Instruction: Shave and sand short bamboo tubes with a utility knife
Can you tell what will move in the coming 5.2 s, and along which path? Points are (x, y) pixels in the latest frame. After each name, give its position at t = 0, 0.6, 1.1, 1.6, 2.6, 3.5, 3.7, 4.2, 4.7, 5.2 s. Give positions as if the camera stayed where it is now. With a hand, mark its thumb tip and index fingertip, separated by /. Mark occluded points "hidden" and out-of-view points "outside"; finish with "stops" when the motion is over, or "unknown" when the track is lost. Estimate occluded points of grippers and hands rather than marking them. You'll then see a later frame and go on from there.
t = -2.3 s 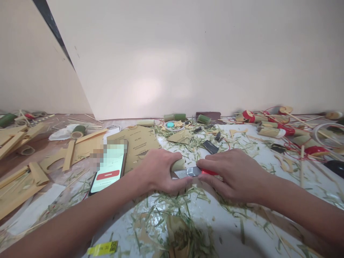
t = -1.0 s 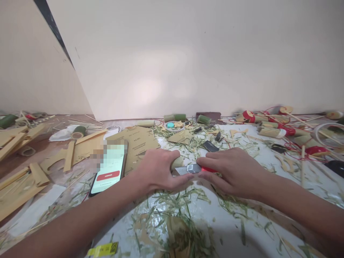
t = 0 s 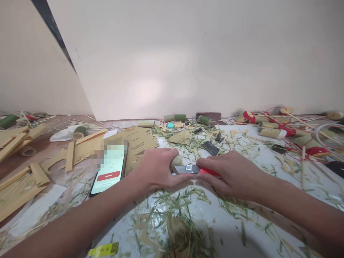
red utility knife: (200, 170) (200, 171) (201, 171) (204, 154) (205, 150) (197, 174) (198, 176) (197, 168) (203, 154) (199, 172)
short shaved bamboo tube: (176, 161) (177, 162) (177, 162) (172, 157) (173, 155) (175, 166) (176, 167) (175, 161) (172, 156) (176, 164)
left hand: (196, 176)/(172, 167) (194, 177)/(172, 168) (193, 177)/(171, 168) (189, 162)/(168, 161) (190, 162)/(170, 158) (190, 180)/(170, 171) (189, 182)/(170, 172) (191, 173)/(169, 168) (190, 161)/(169, 163) (193, 182)/(170, 170)
right hand: (197, 175)/(209, 177) (198, 175)/(206, 177) (198, 176)/(211, 179) (199, 156)/(211, 165) (199, 152)/(207, 159) (193, 178)/(203, 181) (194, 181)/(203, 184) (193, 174)/(202, 177) (199, 157)/(204, 161) (196, 177)/(205, 181)

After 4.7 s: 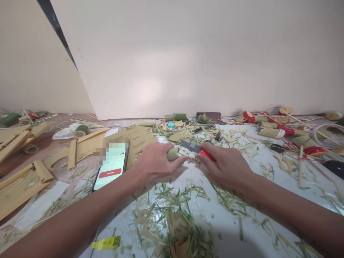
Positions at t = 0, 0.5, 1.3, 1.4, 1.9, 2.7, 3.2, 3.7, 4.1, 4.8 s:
red utility knife: (202, 152) (198, 170) (197, 162) (197, 161) (210, 144) (200, 172) (199, 164) (206, 156) (200, 167) (199, 162)
short shaved bamboo tube: (173, 154) (176, 162) (174, 158) (174, 157) (173, 156) (177, 164) (176, 159) stops
left hand: (190, 159)/(169, 161) (193, 179)/(170, 167) (192, 166)/(170, 163) (192, 165)/(171, 163) (189, 157)/(170, 162) (193, 180)/(174, 171) (192, 168)/(173, 167) (193, 173)/(177, 161) (194, 173)/(175, 163) (190, 164)/(170, 164)
right hand: (198, 155)/(203, 160) (195, 174)/(204, 179) (194, 164)/(204, 170) (194, 163)/(203, 167) (205, 146)/(213, 153) (196, 178)/(208, 182) (194, 167)/(204, 171) (204, 159)/(208, 165) (198, 171)/(205, 171) (201, 161)/(205, 161)

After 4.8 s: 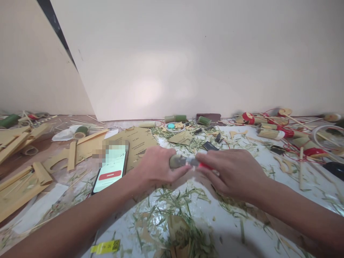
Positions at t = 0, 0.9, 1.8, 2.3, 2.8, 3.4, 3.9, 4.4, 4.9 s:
red utility knife: (200, 164) (201, 173) (201, 169) (200, 176) (199, 167) (200, 170) (199, 177) (198, 172) (207, 149)
short shaved bamboo tube: (175, 161) (176, 164) (176, 165) (177, 168) (176, 164) (176, 164) (177, 169) (178, 167) (173, 156)
left hand: (190, 166)/(170, 166) (194, 181)/(170, 169) (195, 180)/(172, 170) (192, 185)/(173, 173) (191, 173)/(171, 171) (195, 179)/(174, 169) (195, 187)/(175, 174) (191, 178)/(175, 174) (190, 159)/(176, 163)
right hand: (201, 162)/(206, 162) (199, 176)/(209, 179) (200, 173)/(206, 176) (198, 180)/(204, 183) (196, 172)/(200, 173) (198, 174)/(208, 181) (195, 184)/(206, 188) (194, 177)/(201, 180) (205, 153)/(205, 151)

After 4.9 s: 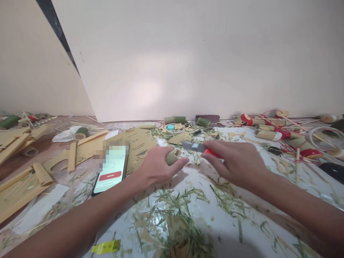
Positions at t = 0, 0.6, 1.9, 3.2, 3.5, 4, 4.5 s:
red utility knife: (206, 150) (216, 165) (211, 168) (202, 166) (201, 163) (200, 157) (208, 149)
short shaved bamboo tube: (173, 157) hidden (177, 154) (179, 161) (176, 161) (175, 156) (178, 157)
right hand: (204, 154)/(204, 152) (206, 145)/(201, 160) (206, 147)/(203, 169) (199, 169)/(212, 173) (198, 166)/(207, 169) (197, 159)/(206, 163) (204, 151)/(216, 160)

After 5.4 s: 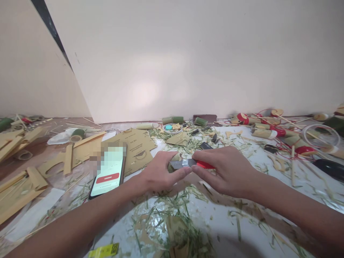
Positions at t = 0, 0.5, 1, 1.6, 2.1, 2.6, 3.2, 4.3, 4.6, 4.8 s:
red utility knife: (197, 163) (198, 156) (202, 155) (198, 167) (197, 157) (213, 130) (208, 176) (200, 163) (199, 160) (198, 157)
short shaved bamboo tube: (174, 156) (173, 156) (176, 160) (176, 163) (173, 158) (171, 150) (173, 153) (175, 158) (174, 157) (174, 155)
right hand: (192, 168)/(206, 172) (197, 153)/(204, 157) (198, 157)/(208, 165) (195, 168)/(209, 175) (193, 160)/(200, 164) (213, 130)/(221, 139) (195, 149)/(195, 172) (194, 167)/(203, 170) (194, 163)/(202, 165) (193, 161)/(200, 162)

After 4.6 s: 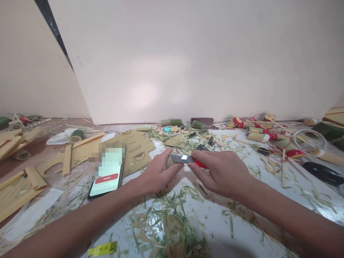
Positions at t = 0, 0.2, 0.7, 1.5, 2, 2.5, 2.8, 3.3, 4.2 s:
red utility knife: (195, 161) (194, 158) (200, 147) (191, 166) (195, 156) (190, 165) (199, 147) (202, 174) (199, 199)
left hand: (183, 162)/(179, 162) (182, 160)/(179, 161) (178, 159)/(179, 158) (187, 167)/(180, 162) (185, 164)/(178, 161) (185, 163)/(177, 160) (182, 160)/(174, 157) (179, 156)/(174, 156) (176, 163)/(177, 157)
right hand: (190, 165)/(198, 167) (189, 162)/(196, 164) (195, 150)/(197, 153) (188, 170)/(200, 173) (193, 159)/(199, 163) (188, 167)/(198, 172) (196, 150)/(201, 156) (192, 152)/(189, 170) (183, 178)/(193, 203)

